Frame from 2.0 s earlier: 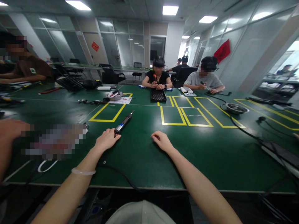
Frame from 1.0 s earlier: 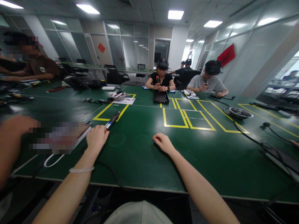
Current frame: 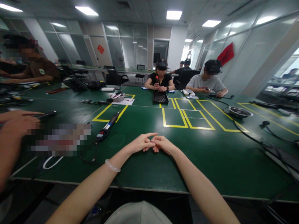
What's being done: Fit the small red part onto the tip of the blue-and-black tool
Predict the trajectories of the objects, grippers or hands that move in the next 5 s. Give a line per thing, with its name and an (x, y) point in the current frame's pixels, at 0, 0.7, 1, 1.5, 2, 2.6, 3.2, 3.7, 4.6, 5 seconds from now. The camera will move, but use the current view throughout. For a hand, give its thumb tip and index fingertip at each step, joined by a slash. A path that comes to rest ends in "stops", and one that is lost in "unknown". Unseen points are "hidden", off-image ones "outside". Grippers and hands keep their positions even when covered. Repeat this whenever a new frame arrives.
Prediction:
blue-and-black electric screwdriver: (108, 126) (108, 126) (108, 126) (108, 126) (113, 126) (141, 127) (151, 132) (152, 131) (145, 130) (124, 126)
left hand: (155, 144)/(157, 134) (152, 141)/(153, 140) (148, 137)/(152, 136) (110, 134)/(104, 128) (116, 135)/(109, 132) (140, 137)/(137, 133) (148, 144)/(148, 136) (150, 143)/(149, 135) (144, 138)/(141, 134) (124, 133)/(120, 131)

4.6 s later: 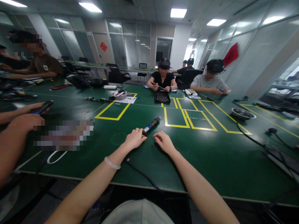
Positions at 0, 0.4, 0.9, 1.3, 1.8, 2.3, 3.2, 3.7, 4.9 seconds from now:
blue-and-black electric screwdriver: (147, 129) (126, 125) (114, 122) (114, 123) (115, 122) (114, 123) (115, 122) (114, 122) (124, 124)
left hand: (146, 137)/(143, 133) (126, 131)/(122, 129) (115, 129)/(110, 125) (115, 130)/(111, 128) (118, 129)/(117, 128) (157, 135)/(159, 130) (120, 127)/(114, 121) (116, 129)/(111, 128) (127, 133)/(123, 129)

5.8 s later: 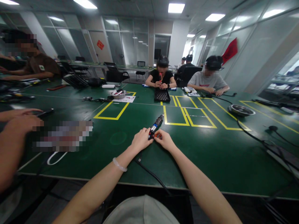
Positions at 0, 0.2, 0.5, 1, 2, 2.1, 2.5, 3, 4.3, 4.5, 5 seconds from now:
blue-and-black electric screwdriver: (154, 128) (154, 127) (154, 128) (154, 128) (124, 125) (119, 124) (114, 124) stops
left hand: (153, 140)/(152, 131) (152, 139)/(152, 130) (152, 139)/(152, 131) (154, 137)/(151, 132) (126, 132)/(120, 128) (121, 131)/(115, 128) (115, 130)/(110, 126) (114, 132)/(111, 129) (157, 138)/(156, 139) (156, 138)/(156, 138) (133, 124)/(135, 122)

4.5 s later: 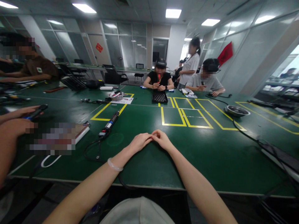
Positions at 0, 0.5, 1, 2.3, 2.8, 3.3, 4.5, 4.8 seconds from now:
blue-and-black electric screwdriver: (109, 125) (109, 125) (108, 125) (150, 128) stops
left hand: (152, 139)/(153, 139) (129, 125)/(132, 123) (112, 130)/(106, 129) (152, 141)/(150, 129) (151, 140)/(149, 129) (150, 139)/(149, 129) (150, 137)/(150, 131) (151, 136)/(149, 130)

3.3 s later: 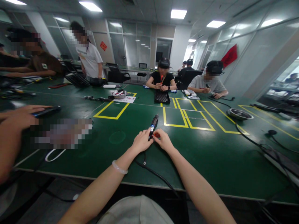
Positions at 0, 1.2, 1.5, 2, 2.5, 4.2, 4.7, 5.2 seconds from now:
blue-and-black electric screwdriver: (152, 128) (153, 127) (152, 128) (153, 128) (140, 127) (108, 122) stops
left hand: (152, 139)/(151, 128) (152, 137)/(152, 130) (153, 136)/(151, 130) (153, 136)/(151, 128) (139, 136)/(138, 126) (118, 130)/(116, 129) (155, 136)/(154, 134) (152, 137)/(154, 136)

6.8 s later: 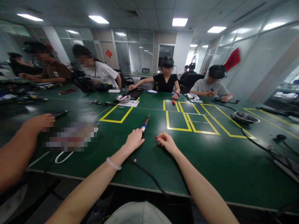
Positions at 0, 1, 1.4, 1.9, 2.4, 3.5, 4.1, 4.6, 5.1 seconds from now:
blue-and-black electric screwdriver: (143, 128) (155, 132) (155, 132) (156, 131) (141, 129) (116, 127) stops
small red part: (156, 138) hidden hidden hidden hidden (115, 132) (135, 137) (155, 141) (156, 140)
left hand: (144, 139)/(143, 131) (153, 144)/(154, 133) (154, 142)/(154, 134) (153, 141)/(156, 132) (139, 138)/(140, 129) (115, 134)/(114, 131) (147, 136)/(149, 135) (157, 143)/(155, 142) (147, 135)/(149, 134)
right hand: (157, 139)/(158, 138) (154, 143)/(153, 142) (154, 141)/(152, 142) (157, 140)/(154, 139) (157, 140)/(156, 141) (157, 141)/(155, 142) (157, 138)/(155, 139) (155, 140)/(157, 141) (157, 139)/(158, 139)

